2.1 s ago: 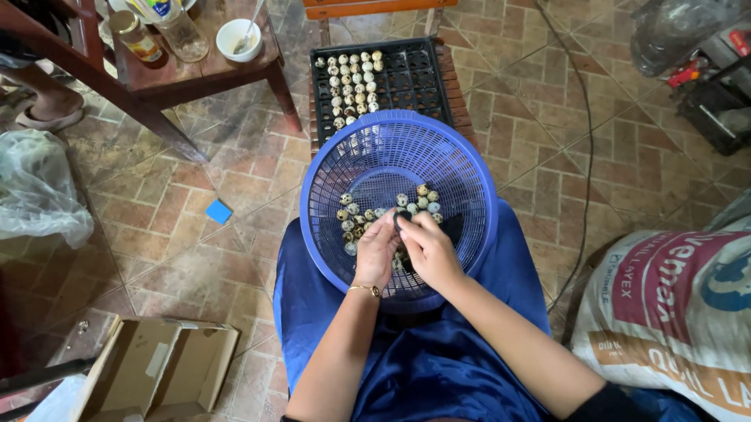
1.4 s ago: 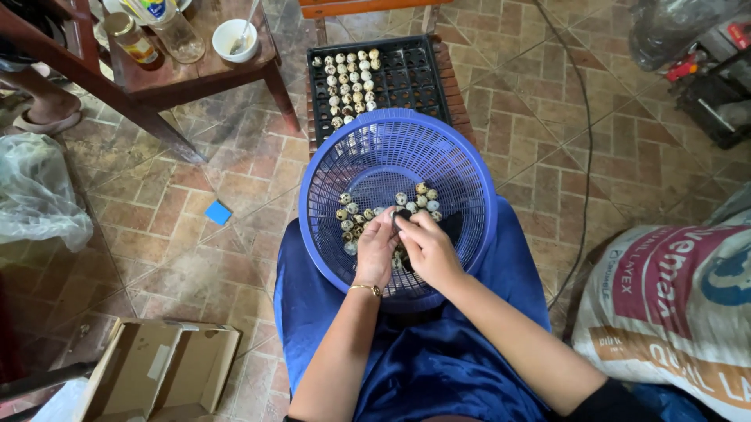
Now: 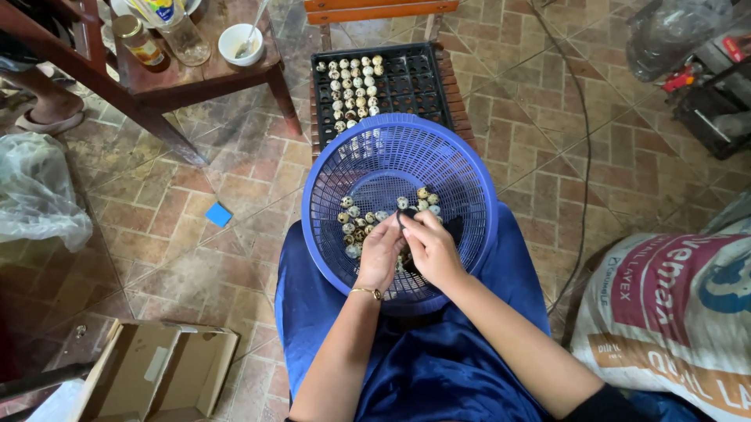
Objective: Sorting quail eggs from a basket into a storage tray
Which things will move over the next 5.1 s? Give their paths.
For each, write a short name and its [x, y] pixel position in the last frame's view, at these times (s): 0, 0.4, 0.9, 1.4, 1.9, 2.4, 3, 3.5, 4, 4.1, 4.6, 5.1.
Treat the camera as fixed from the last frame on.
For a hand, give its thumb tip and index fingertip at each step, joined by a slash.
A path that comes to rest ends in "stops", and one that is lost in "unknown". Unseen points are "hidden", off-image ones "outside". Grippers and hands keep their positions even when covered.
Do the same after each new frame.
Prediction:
left hand: [398, 220]/[403, 209] [390, 222]/[397, 213] [392, 220]/[399, 213] [396, 219]/[399, 209] [395, 218]/[399, 208] [390, 217]/[394, 207] [392, 218]/[395, 208] [396, 217]/[398, 209] [394, 218]/[394, 208] [393, 217]/[395, 210] [394, 217]/[393, 209] [386, 219]/[388, 210]

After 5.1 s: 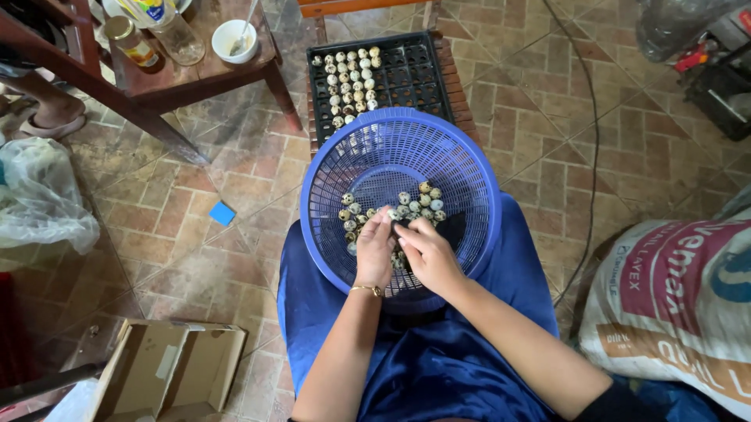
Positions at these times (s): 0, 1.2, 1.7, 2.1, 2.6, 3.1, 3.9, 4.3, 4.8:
pale speckled quail egg: [391, 215] [398, 219] [401, 215] [402, 214] [398, 220] [397, 221] [400, 220] [399, 223] [392, 231]
left hand: [386, 217]/[388, 207] [395, 218]/[399, 206] [394, 216]/[400, 207] [397, 215]/[402, 206] [395, 214]/[400, 205] [397, 216]/[401, 208] [396, 217]/[399, 208] [392, 217]/[399, 212] [387, 232]/[390, 226]
right hand: [401, 240]/[393, 226] [406, 224]/[399, 209] [410, 219]/[403, 204] [410, 219]/[403, 204] [409, 224]/[402, 207] [407, 228]/[400, 212] [407, 223]/[400, 207] [408, 226]/[400, 211] [406, 236]/[401, 223]

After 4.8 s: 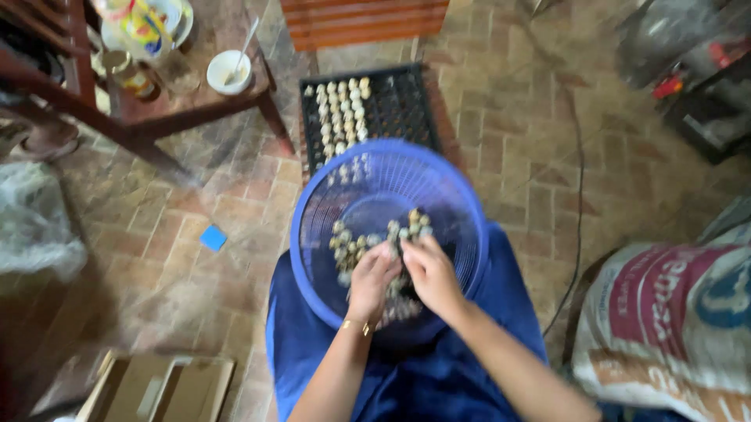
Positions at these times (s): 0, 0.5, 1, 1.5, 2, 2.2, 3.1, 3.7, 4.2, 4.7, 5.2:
black cloth: [447, 251] [420, 289] [430, 294] [436, 274] [503, 260] [490, 264] [489, 252] [490, 249] [485, 250] stops
pale speckled quail egg: [391, 250] [347, 90] [358, 80] [409, 77] stops
tan speckled quail egg: [414, 216] [414, 216] [414, 216] [414, 216] [417, 216] [423, 238] [426, 237] [426, 238] [414, 238] stops
left hand: [387, 251]/[390, 245] [351, 108]/[344, 101] [349, 104]/[354, 102] [402, 231]/[399, 232] [414, 217]/[408, 213] [413, 237]/[418, 233] [410, 235]/[414, 228] [408, 234]/[413, 229] [402, 233]/[408, 227] stops
right hand: [406, 254]/[401, 241] [400, 296]/[393, 284] [400, 313]/[389, 303] [452, 268]/[445, 268] [512, 218]/[506, 216] [427, 251]/[418, 236] [425, 240]/[415, 227] [426, 234]/[415, 219] [418, 247]/[404, 231] [415, 253]/[401, 239] [416, 253]/[404, 238]

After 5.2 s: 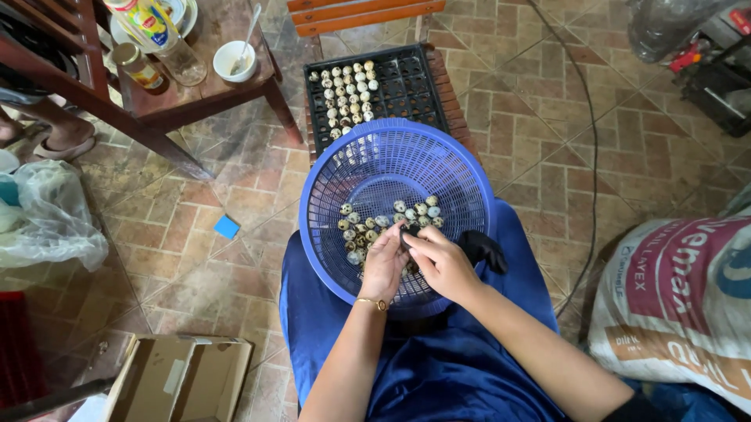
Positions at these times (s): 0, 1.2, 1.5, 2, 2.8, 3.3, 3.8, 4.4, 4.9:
right hand: [412, 250]/[399, 236] [414, 235]/[404, 222] [414, 243]/[399, 228] [419, 231]/[407, 218] [416, 234]/[404, 220] [417, 230]/[405, 215] [415, 242]/[402, 226] stops

